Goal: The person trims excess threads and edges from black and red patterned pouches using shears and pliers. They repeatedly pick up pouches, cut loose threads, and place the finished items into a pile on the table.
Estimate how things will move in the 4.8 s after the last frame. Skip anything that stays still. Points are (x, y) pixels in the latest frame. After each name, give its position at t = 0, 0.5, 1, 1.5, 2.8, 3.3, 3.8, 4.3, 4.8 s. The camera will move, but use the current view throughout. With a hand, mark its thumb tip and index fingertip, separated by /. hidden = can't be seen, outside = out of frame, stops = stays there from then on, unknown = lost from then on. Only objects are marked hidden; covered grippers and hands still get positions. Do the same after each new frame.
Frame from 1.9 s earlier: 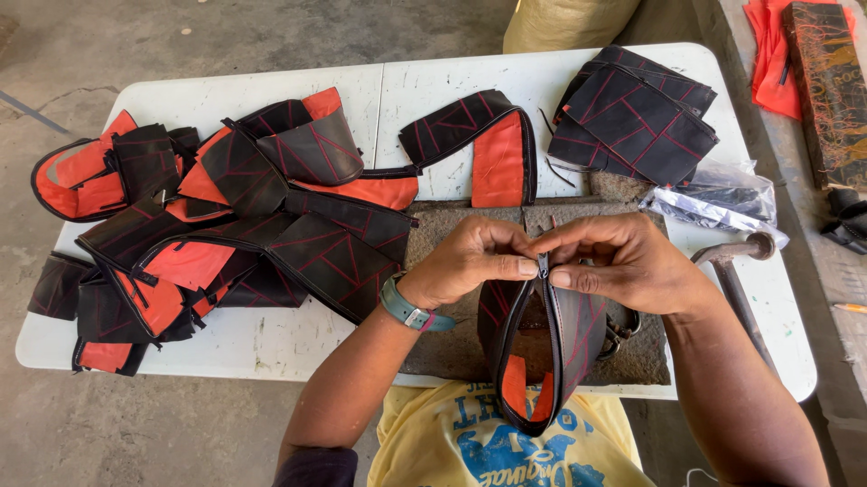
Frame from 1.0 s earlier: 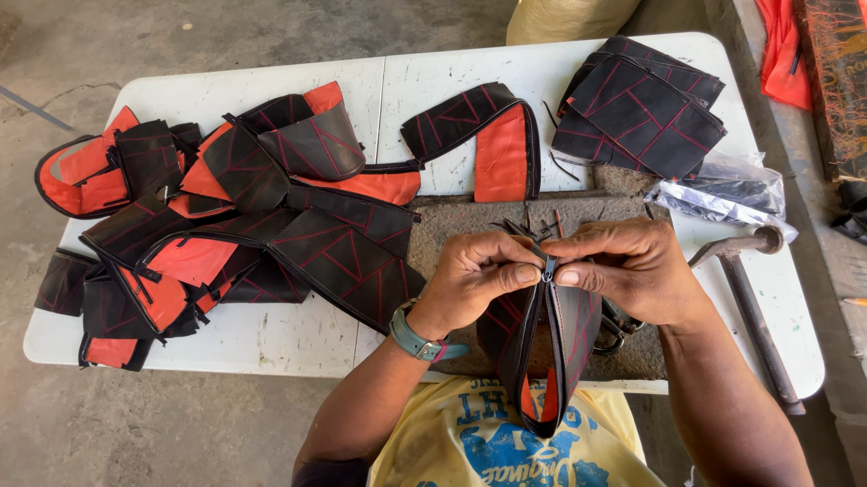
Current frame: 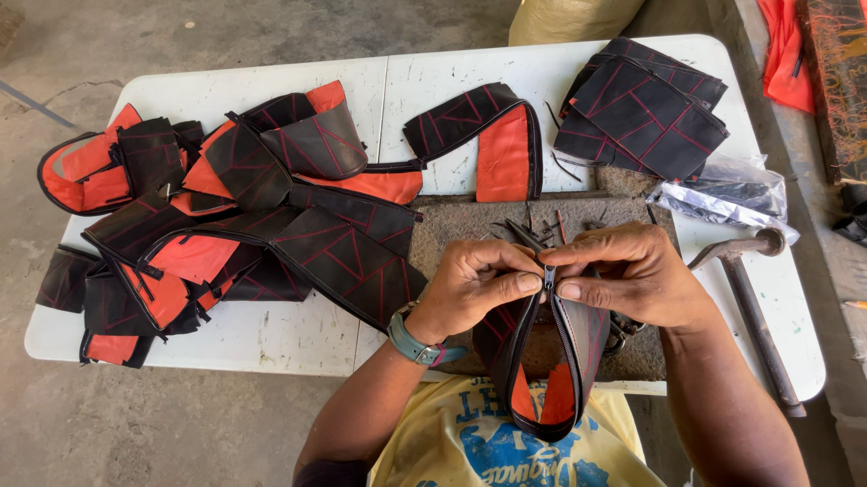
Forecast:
black zippered pouch with red stitching: (542, 346) (541, 347) (541, 345) (540, 346) (539, 340) (527, 267) (527, 273) (557, 331) (541, 316)
left hand: (532, 281)/(538, 278) (533, 280)/(538, 278) (532, 276)/(538, 270) (534, 269)/(538, 267) (530, 236)/(533, 233) (508, 176)/(512, 180) (508, 185)/(511, 187) (613, 255)/(612, 249) (595, 355)/(556, 254)
right hand: (565, 294)/(548, 260) (564, 288)/(548, 262) (566, 282)/(553, 249) (567, 276)/(557, 246) (568, 293)/(588, 283) (574, 254)/(605, 209) (580, 258)/(612, 220) (593, 292)/(594, 254) (555, 273)/(535, 280)

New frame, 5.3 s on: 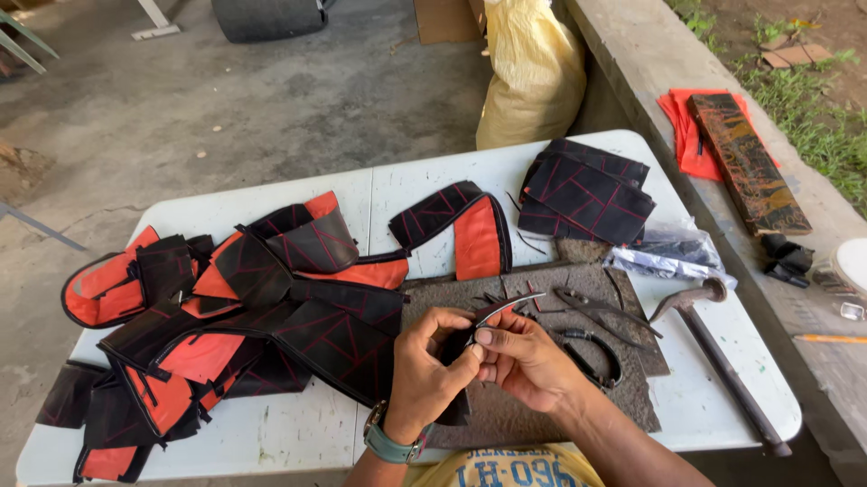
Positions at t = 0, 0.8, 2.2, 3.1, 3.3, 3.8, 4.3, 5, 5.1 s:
black zippered pouch with red stitching: (474, 341) (455, 323) (500, 215) (456, 243) (463, 246) (453, 250) (481, 243) (502, 231) (505, 235)
left hand: (477, 344)/(470, 324) (439, 293)/(436, 307) (403, 227)/(409, 221) (383, 267)/(384, 265) (390, 270)/(395, 263) (381, 268)/(388, 259) (401, 258)/(395, 236) (440, 242)/(432, 235) (440, 243)/(430, 238)
right hand: (486, 332)/(485, 327) (441, 323)/(445, 318) (524, 271)/(531, 257) (527, 274)/(531, 274) (524, 278)/(531, 276) (518, 285)/(520, 285) (527, 300)/(516, 290) (529, 288)/(520, 284) (529, 289)/(519, 284)

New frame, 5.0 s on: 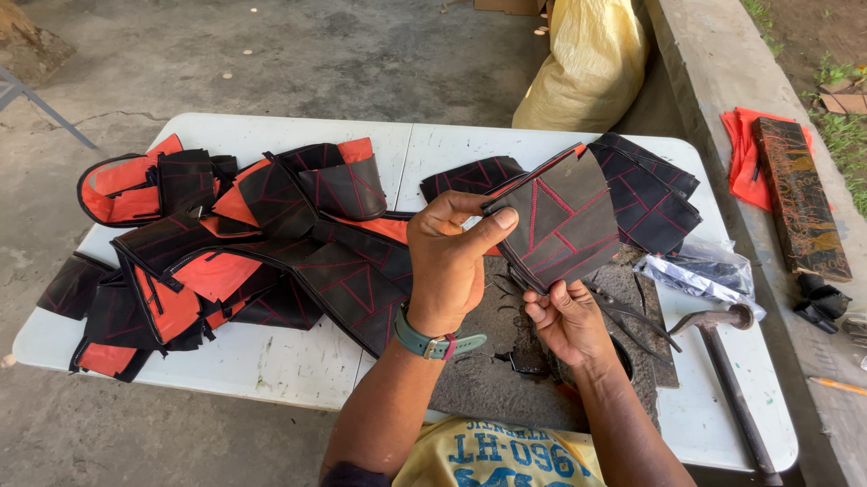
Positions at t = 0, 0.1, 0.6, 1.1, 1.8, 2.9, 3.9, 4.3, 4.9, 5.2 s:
black zippered pouch with red stitching: (555, 219) (558, 224) (475, 229) (487, 270) (500, 278) (472, 199) (474, 212) (444, 198) (475, 226) (471, 229)
metal pliers: (626, 317) (626, 317) (622, 308) (630, 307) (599, 274) (668, 246) (580, 300) (593, 302) (603, 299) (603, 299)
large shears with wrapped handles: (576, 368) (576, 368) (576, 368) (576, 368) (576, 368) (576, 368) (576, 368) (576, 368) (576, 354) (622, 351)
left hand: (504, 215)/(496, 207) (503, 217)/(494, 209) (418, 196)/(409, 192) (471, 260)/(462, 248) (529, 289)/(518, 275) (478, 226)/(473, 209) (483, 245)/(473, 221) (469, 233)/(456, 204) (483, 259)/(479, 238) (478, 257)/(474, 233)
right hand: (560, 284)/(552, 279) (561, 285)/(551, 278) (598, 305)/(607, 289) (661, 332)/(653, 325) (625, 304)/(607, 271) (626, 271)/(629, 265) (550, 320)/(562, 325) (575, 322)/(589, 324) (575, 392)/(597, 368) (600, 398)/(603, 382)

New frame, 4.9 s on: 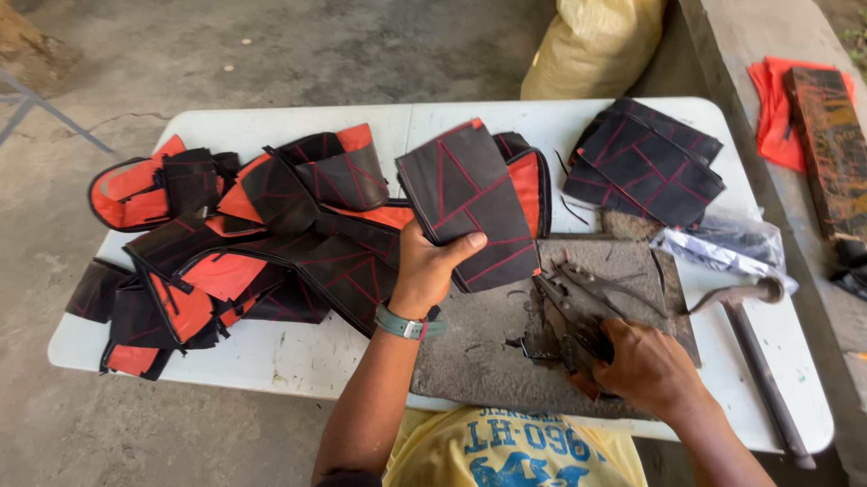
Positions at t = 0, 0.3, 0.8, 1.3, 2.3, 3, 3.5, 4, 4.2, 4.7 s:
black zippered pouch with red stitching: (469, 203) (465, 206) (540, 274) (537, 265) (514, 265) (511, 265) (529, 280) (531, 290) (534, 296) (527, 290)
large shears with wrapped handles: (577, 331) (619, 328) (768, 226) (787, 245) (743, 255) (676, 266) (689, 270) (679, 284) (671, 284) (684, 273)
left hand: (479, 237)/(474, 215) (474, 235)/(469, 210) (528, 285)/(529, 262) (531, 264)/(529, 253) (514, 268)/(510, 256) (511, 267)/(510, 252) (525, 279)/(517, 263) (527, 293)/(527, 272) (528, 296)/(528, 276) (526, 286)/(523, 266)
right hand: (589, 365)/(612, 340) (614, 370)/(617, 354) (588, 261)/(621, 245) (578, 271)/(616, 254) (623, 301)/(656, 262) (641, 302)/(668, 286) (637, 306)/(662, 285) (630, 314)/(652, 292) (631, 314)/(649, 292) (637, 270)/(653, 277)

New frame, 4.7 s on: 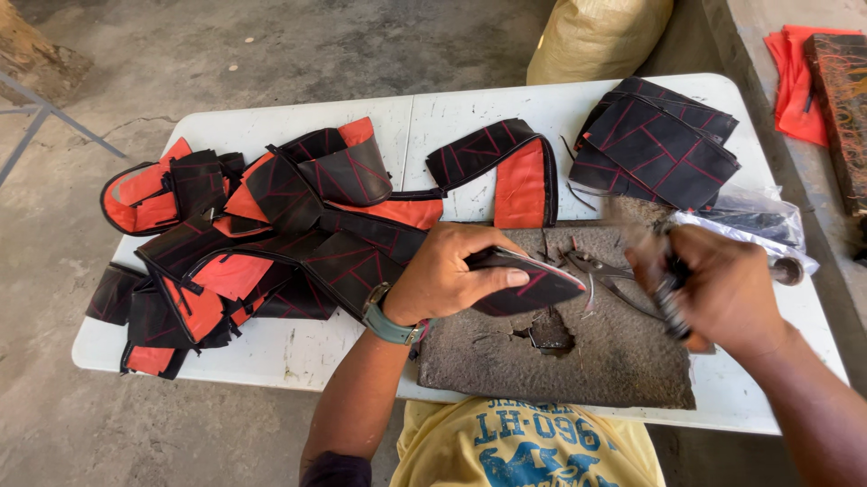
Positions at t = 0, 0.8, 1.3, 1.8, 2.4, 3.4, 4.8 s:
black zippered pouch with red stitching: (526, 283) (490, 202) (492, 223) (486, 229) (442, 212) (462, 228) (467, 257)
large shears with wrapped handles: (660, 264) (639, 235) (638, 250) (643, 250) (587, 295) (573, 293) (555, 294)
left hand: (524, 278)/(520, 258) (493, 229)/(484, 191) (464, 199)/(459, 177) (494, 242)/(482, 207) (458, 233)/(443, 205) (474, 246)/(457, 211) (482, 273)/(465, 232)
right hand: (641, 258)/(659, 264) (559, 280)/(576, 265) (567, 293)/(582, 276) (569, 286)/(586, 273) (591, 325)/(626, 304) (579, 325)/(609, 307) (574, 317)/(586, 303)

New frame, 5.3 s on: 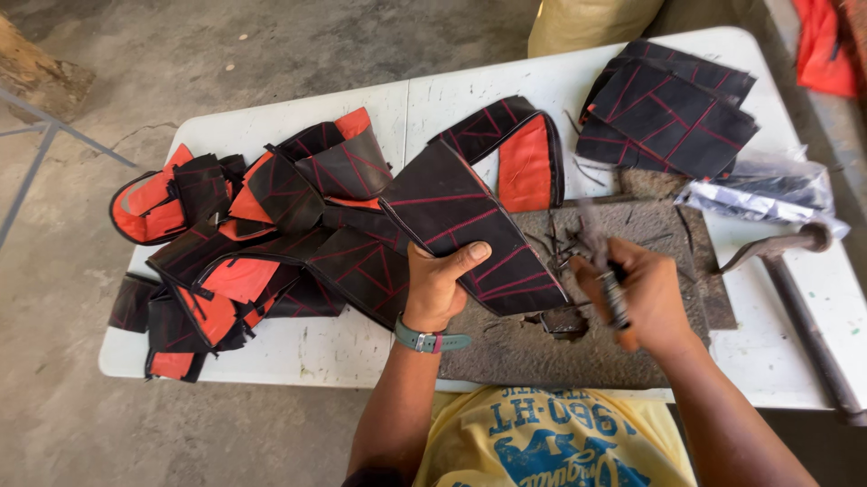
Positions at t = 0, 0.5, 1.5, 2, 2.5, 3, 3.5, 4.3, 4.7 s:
black zippered pouch with red stitching: (469, 229) (526, 278) (544, 248) (541, 270) (546, 282) (545, 296) (557, 311) (537, 253) (567, 225)
large shears with wrapped handles: (600, 264) (669, 179) (652, 195) (697, 240) (652, 291) (641, 290) (627, 297) (679, 249) (666, 240)
left hand: (484, 250)/(471, 220) (540, 297)/(540, 271) (561, 280)/(535, 229) (519, 259)/(523, 245) (527, 274)/(529, 253) (537, 277)/(534, 255) (545, 294)/(543, 272) (507, 208)/(505, 204) (457, 186)/(542, 176)
right hand: (585, 267)/(603, 279) (587, 232)/(608, 211) (578, 252)/(599, 223) (626, 271)/(664, 263) (676, 322)/(707, 292) (660, 315)/(687, 290) (642, 315)/(672, 292) (629, 309)/(638, 289) (603, 289)/(616, 272)

